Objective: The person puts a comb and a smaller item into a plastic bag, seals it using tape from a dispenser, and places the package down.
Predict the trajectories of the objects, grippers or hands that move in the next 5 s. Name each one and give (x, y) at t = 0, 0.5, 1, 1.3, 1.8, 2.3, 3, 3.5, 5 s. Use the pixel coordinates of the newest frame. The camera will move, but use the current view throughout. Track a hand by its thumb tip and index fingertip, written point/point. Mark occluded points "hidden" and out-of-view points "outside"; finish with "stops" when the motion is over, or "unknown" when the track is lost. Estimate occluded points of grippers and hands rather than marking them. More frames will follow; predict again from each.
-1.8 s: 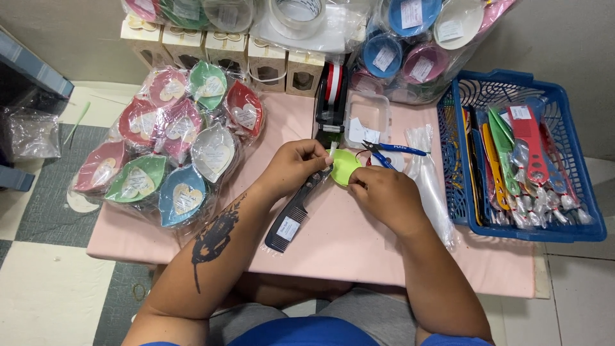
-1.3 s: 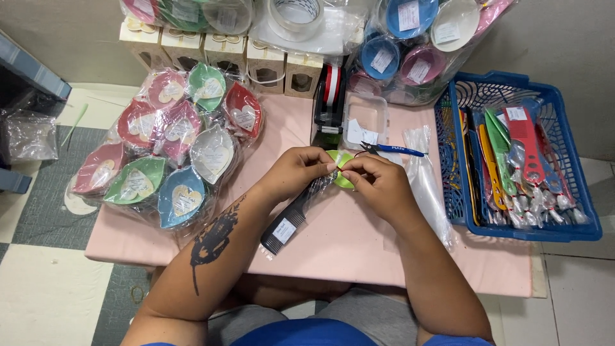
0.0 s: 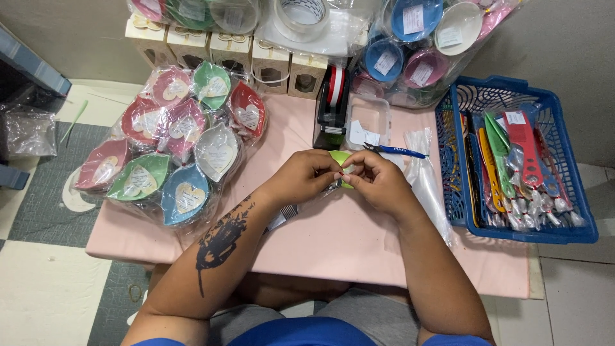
left hand: (339, 174)/(342, 175) (340, 170)/(338, 175) (340, 172)/(338, 175) (340, 172)/(339, 174) (339, 177)/(341, 171) (339, 177)/(343, 172) (336, 176)/(338, 172) (337, 177)/(339, 173) (344, 165)/(348, 160)
right hand: (345, 179)/(343, 165) (344, 177)/(343, 163) (347, 175)/(347, 166) (347, 174)/(348, 165) (346, 175)/(346, 163) (347, 177)/(345, 165) (344, 176)/(343, 164) (348, 173)/(346, 168) (351, 165)/(354, 158)

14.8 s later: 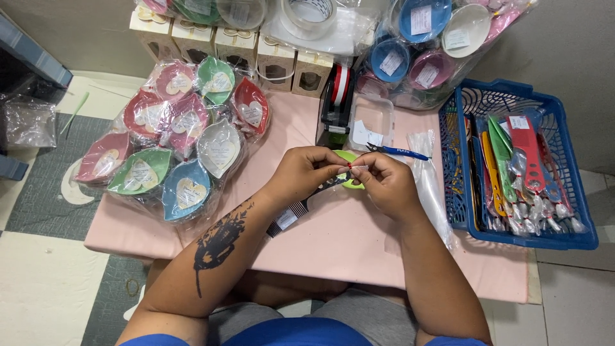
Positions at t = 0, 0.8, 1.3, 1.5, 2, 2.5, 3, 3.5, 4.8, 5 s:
black comb in clear plastic bag: (301, 207) (300, 207) (298, 210) (297, 211) (296, 213) (299, 216) (302, 220) (310, 220) (306, 230) (330, 189)
left hand: (346, 169)/(348, 161) (346, 171)/(348, 161) (342, 170)/(347, 165) (343, 171)/(348, 168) (342, 171)/(346, 170) (344, 173)/(345, 177) (347, 179)/(346, 181) (346, 167)/(342, 178) (345, 180)/(343, 183) (344, 175)/(348, 175)
right hand: (354, 170)/(352, 165) (353, 171)/(352, 168) (354, 169)/(352, 165) (355, 170)/(353, 166) (357, 169)/(352, 169) (359, 170)/(358, 177) (359, 171)/(360, 178) (357, 168)/(358, 178) (353, 164)/(355, 178) (393, 149)/(384, 160)

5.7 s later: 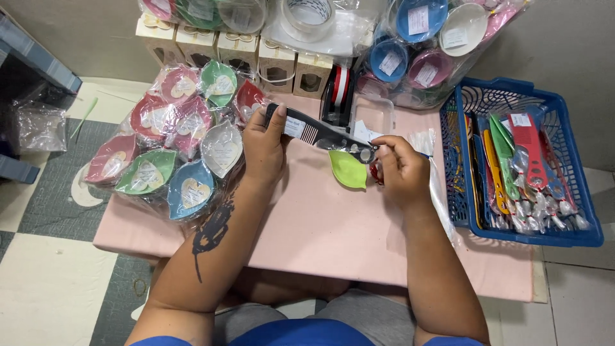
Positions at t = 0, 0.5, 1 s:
right hand: (383, 147)/(374, 147) (377, 150)/(371, 153) (368, 156)/(364, 151)

